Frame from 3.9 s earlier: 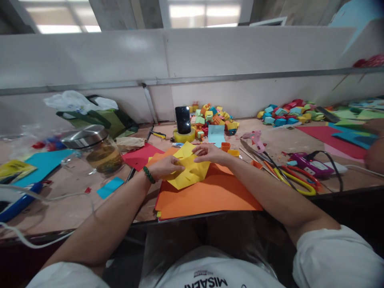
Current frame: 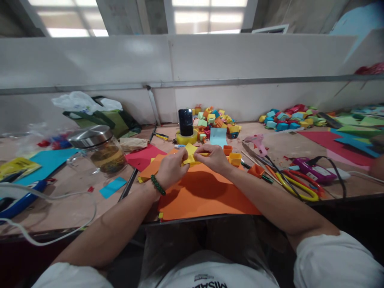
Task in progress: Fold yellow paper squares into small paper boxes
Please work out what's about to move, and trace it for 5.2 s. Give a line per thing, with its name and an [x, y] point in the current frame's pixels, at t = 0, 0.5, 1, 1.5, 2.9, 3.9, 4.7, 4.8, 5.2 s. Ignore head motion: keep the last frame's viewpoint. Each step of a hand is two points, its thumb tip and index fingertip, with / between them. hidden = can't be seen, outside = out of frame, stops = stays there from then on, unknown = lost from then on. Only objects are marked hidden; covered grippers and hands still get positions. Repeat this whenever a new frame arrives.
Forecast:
creased yellow origami paper: [192, 158] [192, 152] [190, 170] [191, 177] [193, 168] [195, 166] [193, 172] [192, 173] [191, 158]
left hand: [183, 163]/[185, 160] [181, 158]/[183, 156] [188, 165]/[186, 163] [189, 168]/[186, 169] [186, 164]/[186, 163] [196, 165]/[197, 147] [188, 167]/[190, 166] [188, 166]/[190, 164] [185, 160]/[187, 154]
right hand: [196, 154]/[195, 157] [194, 158]/[193, 142] [199, 162]/[198, 154] [200, 168]/[198, 166] [194, 163]/[192, 153] [200, 155]/[196, 156] [193, 165]/[188, 153] [193, 163]/[189, 150] [193, 157]/[196, 156]

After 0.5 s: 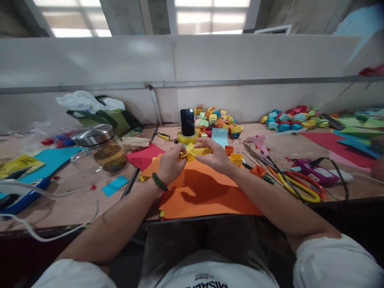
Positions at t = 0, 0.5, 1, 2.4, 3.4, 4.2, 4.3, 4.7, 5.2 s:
creased yellow origami paper: [193, 151] [192, 170] [193, 176] [194, 167] [196, 165] [194, 172] [193, 172] [193, 158] [197, 165]
left hand: [183, 157]/[184, 156] [189, 164]/[187, 162] [191, 168]/[187, 168] [188, 164]/[188, 162] [197, 165]/[198, 147] [190, 166]/[191, 166] [189, 166]/[191, 163] [186, 159]/[188, 154] [192, 164]/[195, 163]
right hand: [195, 157]/[194, 142] [200, 162]/[199, 154] [201, 168]/[199, 165] [195, 163]/[194, 152] [202, 155]/[198, 155] [194, 165]/[190, 152] [195, 163]/[191, 149] [195, 157]/[197, 155] [194, 160]/[197, 157]

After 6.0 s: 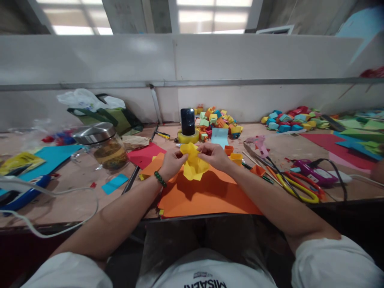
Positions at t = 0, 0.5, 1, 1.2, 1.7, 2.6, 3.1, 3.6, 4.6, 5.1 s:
creased yellow origami paper: [193, 162] [195, 158] [194, 155] [194, 156] [194, 159] [194, 162] [192, 156] [198, 159] [190, 154] [195, 157]
left hand: [189, 155]/[190, 156] [186, 152]/[188, 155] [185, 151]/[188, 153] [186, 152]/[189, 154] [187, 153]/[190, 154] [187, 153]/[189, 151] [187, 153]/[183, 153] [188, 154]/[192, 151] [185, 150]/[186, 147] [185, 151]/[186, 149]
right hand: [198, 155]/[198, 154] [201, 156]/[198, 157] [202, 157]/[200, 156] [197, 157]/[197, 157] [201, 152]/[196, 153] [197, 157]/[193, 156] [202, 155]/[194, 159] [203, 147]/[203, 149] [204, 174]/[202, 178] unknown

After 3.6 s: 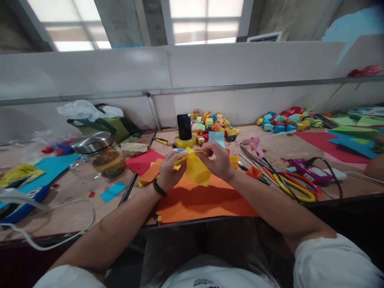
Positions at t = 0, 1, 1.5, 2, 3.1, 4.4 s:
creased yellow origami paper: [194, 164] [187, 159] [191, 162] [188, 170] [190, 170] [192, 175]
left hand: [185, 159]/[189, 156] [182, 156]/[182, 153] [181, 157]/[182, 154] [183, 178]/[183, 171] [183, 175]/[179, 175] [192, 164]/[189, 163]
right hand: [198, 152]/[198, 153] [199, 178]/[197, 182] unknown

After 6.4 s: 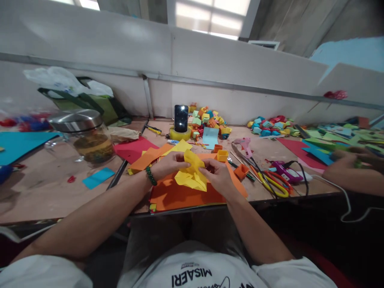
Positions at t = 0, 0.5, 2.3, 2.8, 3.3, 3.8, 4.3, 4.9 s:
left hand: [194, 167]/[195, 163] [195, 171]/[196, 168] [188, 164]/[189, 167] [188, 159]/[186, 161] [190, 170]/[193, 165] [188, 174]/[194, 170] [187, 173]/[190, 170] [183, 170]/[187, 166]
right hand: [199, 168]/[198, 166] [199, 169]/[198, 168] [209, 168]/[207, 167] [206, 174]/[198, 176] [201, 168]/[203, 169] [199, 176]/[201, 171] [200, 173]/[204, 176] [196, 172]/[200, 173]

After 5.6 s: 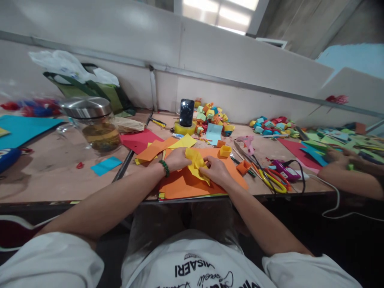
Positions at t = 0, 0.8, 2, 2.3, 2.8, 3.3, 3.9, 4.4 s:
left hand: [188, 163]/[194, 162] [190, 163]/[196, 160] [190, 163]/[190, 164] [189, 163]/[190, 163] [190, 164]/[191, 164] [189, 160]/[191, 160] [202, 150]/[202, 150] [201, 150]/[198, 151]
right hand: [202, 170]/[201, 165] [200, 166]/[205, 166] [199, 165]/[198, 166] [199, 166]/[197, 166] [198, 164]/[201, 164] [200, 164]/[198, 163] [209, 157]/[210, 157] [212, 155]/[212, 160]

